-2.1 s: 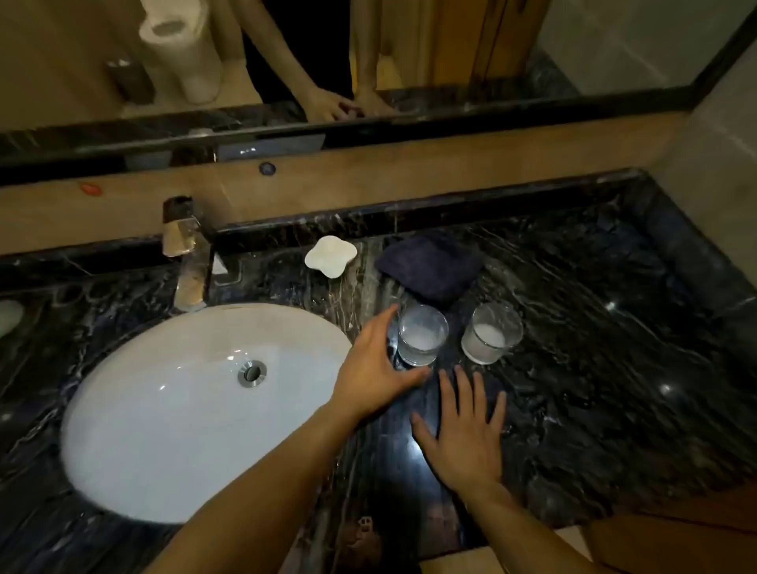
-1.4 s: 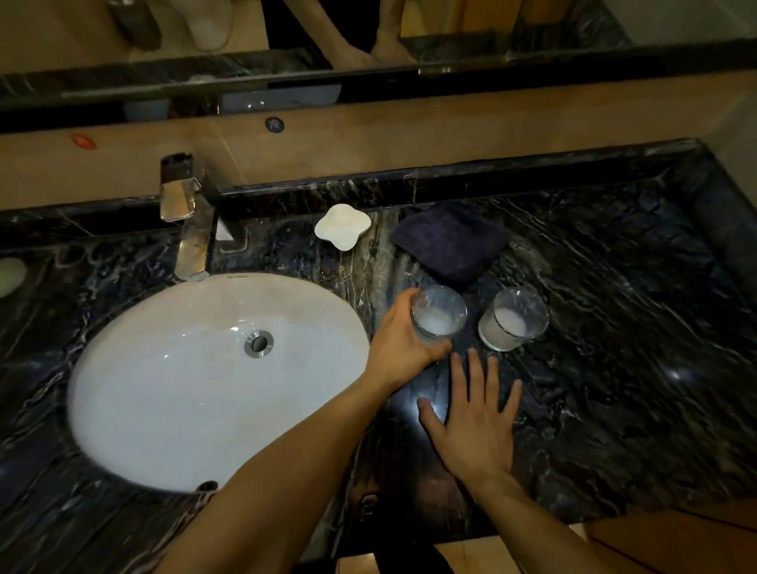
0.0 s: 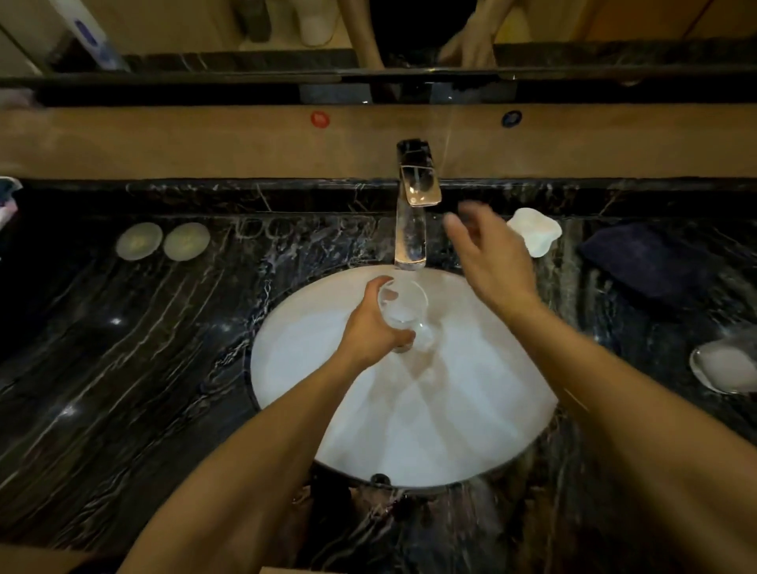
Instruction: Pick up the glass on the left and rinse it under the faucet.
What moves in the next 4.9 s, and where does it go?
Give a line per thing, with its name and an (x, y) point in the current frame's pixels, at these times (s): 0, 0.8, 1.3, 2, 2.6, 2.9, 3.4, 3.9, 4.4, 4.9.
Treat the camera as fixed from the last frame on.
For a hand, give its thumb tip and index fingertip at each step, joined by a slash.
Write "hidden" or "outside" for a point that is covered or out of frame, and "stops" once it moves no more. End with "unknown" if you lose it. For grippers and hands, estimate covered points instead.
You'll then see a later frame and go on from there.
clear drinking glass: (402, 305) (399, 291) (410, 292) (373, 302) (386, 298) (393, 296) (405, 289) (407, 296) (410, 292) (405, 288)
chrome faucet lever: (419, 180) (409, 160) stops
left hand: (415, 335)/(392, 279) (415, 320)/(389, 270) (421, 321)/(404, 268) (383, 329)/(384, 275) (352, 332)/(364, 292) (411, 328)/(389, 279) (423, 316)/(401, 268) (421, 327)/(402, 274) (423, 320)/(402, 270) (418, 316)/(398, 269)
right hand: (442, 216)/(462, 195) (428, 174)/(409, 150) (423, 170)/(405, 149) (425, 166)/(405, 149) (426, 167)/(405, 150) (425, 167)/(404, 145) (429, 171)/(407, 145) stops

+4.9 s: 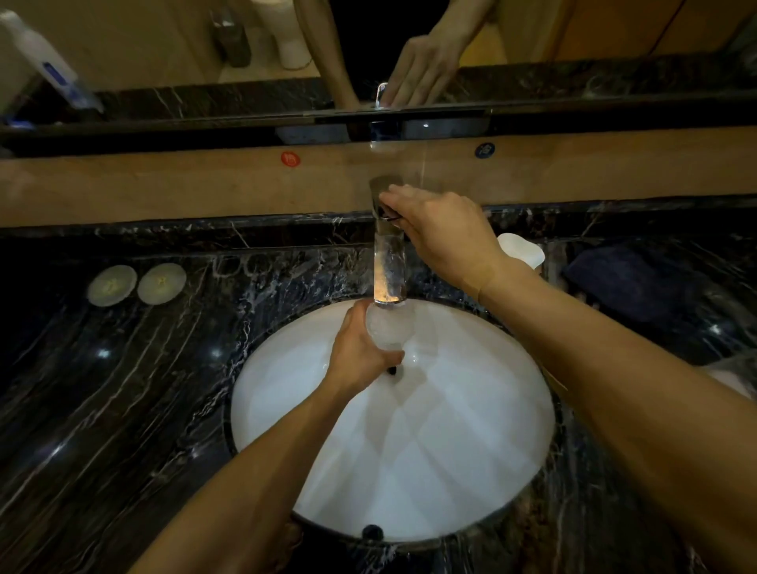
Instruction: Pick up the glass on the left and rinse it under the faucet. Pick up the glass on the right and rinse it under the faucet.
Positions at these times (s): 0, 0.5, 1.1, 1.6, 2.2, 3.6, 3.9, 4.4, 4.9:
clear drinking glass: (389, 325) (384, 337) (378, 376) (327, 356) (580, 316) (584, 326) stops
clear drinking glass: hidden (741, 386) (741, 386) (741, 386) (741, 386) (741, 386) (752, 380) (698, 404) (456, 375)
chrome faucet lever: (387, 201) (392, 221) stops
left hand: (404, 354)/(380, 306) (398, 367)/(376, 312) (365, 414)/(367, 351) (353, 378)/(374, 341) (602, 360)/(584, 297) outside/(718, 333) outside/(741, 349) (711, 456)/(697, 370) (479, 412)/(455, 347)
right hand: (404, 216)/(380, 186) (476, 320)/(494, 284) (545, 453)/(575, 413) (545, 454)/(571, 412) (539, 455)/(570, 413) (556, 459)/(568, 423) (552, 459)/(566, 424) (547, 462)/(563, 429) (546, 458)/(573, 411)

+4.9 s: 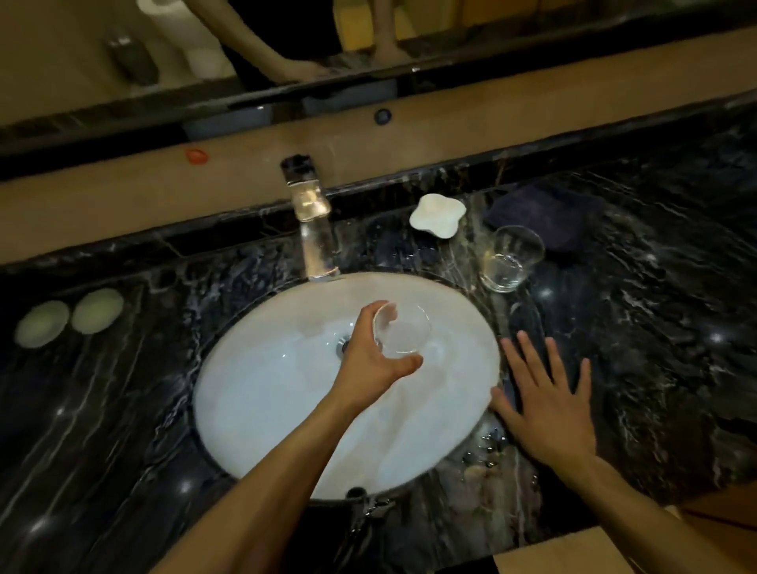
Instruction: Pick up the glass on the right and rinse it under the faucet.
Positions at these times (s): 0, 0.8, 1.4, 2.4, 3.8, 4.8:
clear drinking glass: (401, 329) (328, 304) (328, 299) (326, 302) (339, 320) (330, 319)
chrome faucet lever: (307, 195) (307, 195) (299, 178) (304, 172) stops
left hand: (425, 356)/(394, 303) (352, 329)/(319, 289) (352, 318)/(314, 281) (353, 325)/(317, 287) (352, 344)/(327, 302) (349, 338)/(318, 303)
right hand: (495, 385)/(511, 339) (314, 241)/(287, 187) (314, 180)/(293, 170) (463, 373)/(472, 329) stops

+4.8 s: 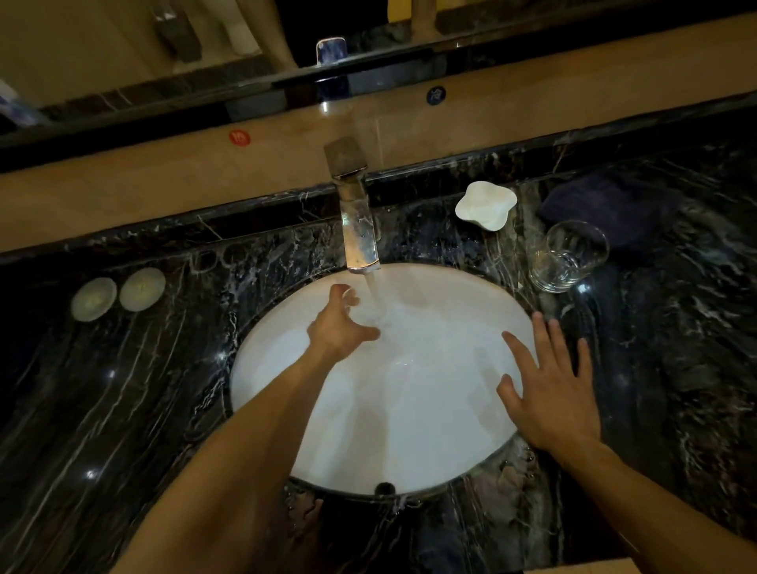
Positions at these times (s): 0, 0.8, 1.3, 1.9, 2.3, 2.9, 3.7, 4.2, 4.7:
clear drinking glass: (364, 310) (382, 294) (381, 294) (385, 309) (382, 303) (378, 297) (379, 300) (383, 307) (365, 310)
chrome faucet lever: (345, 156) (345, 156) (345, 156) (345, 156) (345, 156) (345, 156) (345, 156) (345, 156) (350, 181)
left hand: (384, 332)/(352, 293) (406, 316)/(376, 278) (402, 317)/(370, 276) (404, 327)/(372, 288) (403, 322)/(366, 285) (403, 317)/(366, 287) (400, 320)/(359, 282) (398, 332)/(364, 290) (389, 332)/(352, 287)
right hand: (508, 378)/(513, 334) (508, 377)/(513, 334) (508, 378)/(513, 334) (509, 376)/(514, 334) (509, 377)/(513, 333) (508, 376)/(514, 336) (507, 376)/(515, 335) (396, 240)/(405, 167) (362, 240)/(344, 183)

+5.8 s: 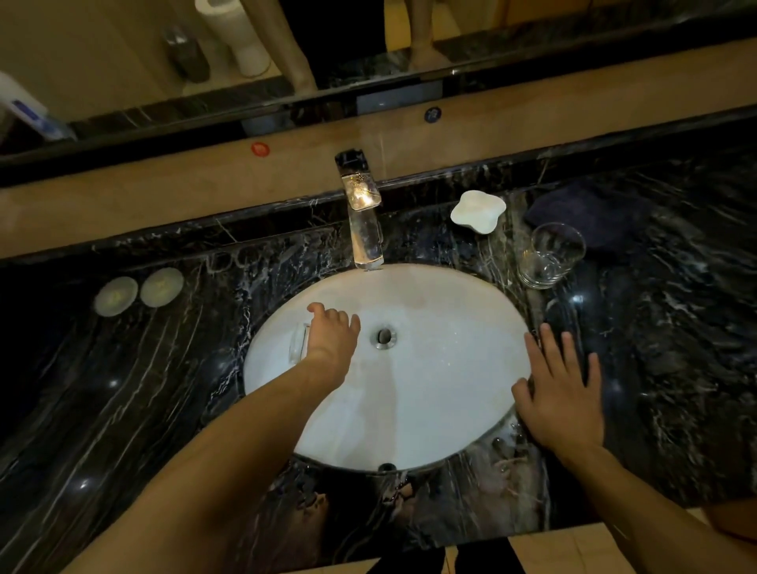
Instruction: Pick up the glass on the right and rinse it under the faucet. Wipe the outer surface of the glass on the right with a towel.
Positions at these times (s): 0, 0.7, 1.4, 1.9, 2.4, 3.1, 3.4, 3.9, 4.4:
clear drinking glass: (307, 343) (526, 313) (624, 290) (624, 293) (624, 293) (625, 296) (645, 290) (742, 245) outside
dark purple towel: (588, 217) (588, 217) (588, 217) (588, 217) (606, 219) (582, 239) (580, 234) (687, 205) (691, 292)
left hand: (336, 363)/(353, 306) (553, 346)/(525, 281) (663, 312)/(613, 262) (675, 321)/(616, 251) (618, 219)/(626, 208) (596, 235)/(626, 214) (623, 224)/(628, 205) outside outside
right hand: (525, 378)/(534, 336) (582, 384)/(585, 344) (670, 393)/(661, 350) (666, 388)/(659, 348) (606, 325)/(623, 265) (617, 314)/(619, 272) (636, 313)/(641, 267) (723, 270)/(745, 220) (746, 316)/outside

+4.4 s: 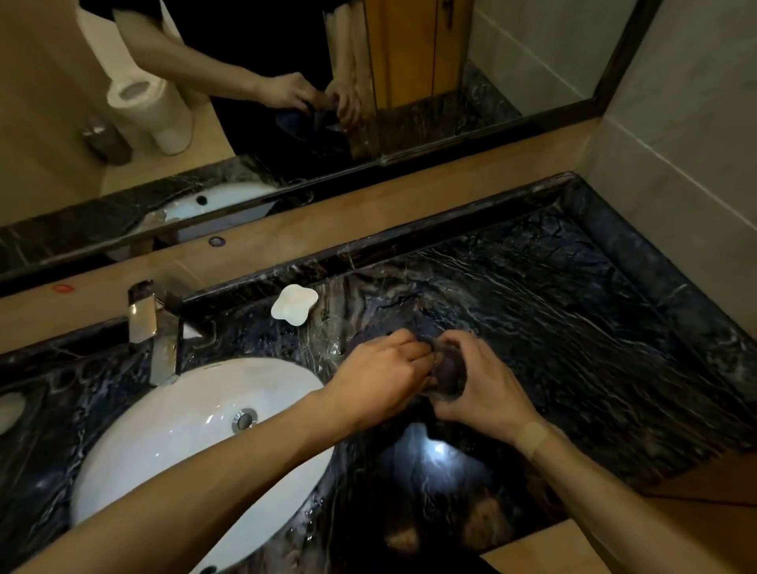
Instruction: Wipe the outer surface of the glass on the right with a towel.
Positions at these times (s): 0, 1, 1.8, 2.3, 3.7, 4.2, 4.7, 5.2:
clear drinking glass: (444, 369) (441, 341) (447, 327) (449, 323) (439, 323) (441, 324) (421, 358) (408, 361)
dark purple towel: (426, 373) (427, 352) (432, 341) (427, 315) (429, 339) (395, 349) (307, 394) (305, 432)
left hand: (435, 377)/(437, 359) (441, 378)/(446, 357) (446, 362)/(447, 341) (417, 334)/(447, 329) (443, 357)/(448, 339) (408, 350)/(412, 331) (309, 379)/(303, 363) (303, 418)/(298, 403)
right hand: (428, 403)/(435, 339) (439, 348)/(450, 313) (443, 336)/(456, 295) (430, 357)/(429, 296) (424, 356)/(431, 300) (455, 335)/(446, 294) (405, 396)/(414, 345) (392, 396)/(412, 332)

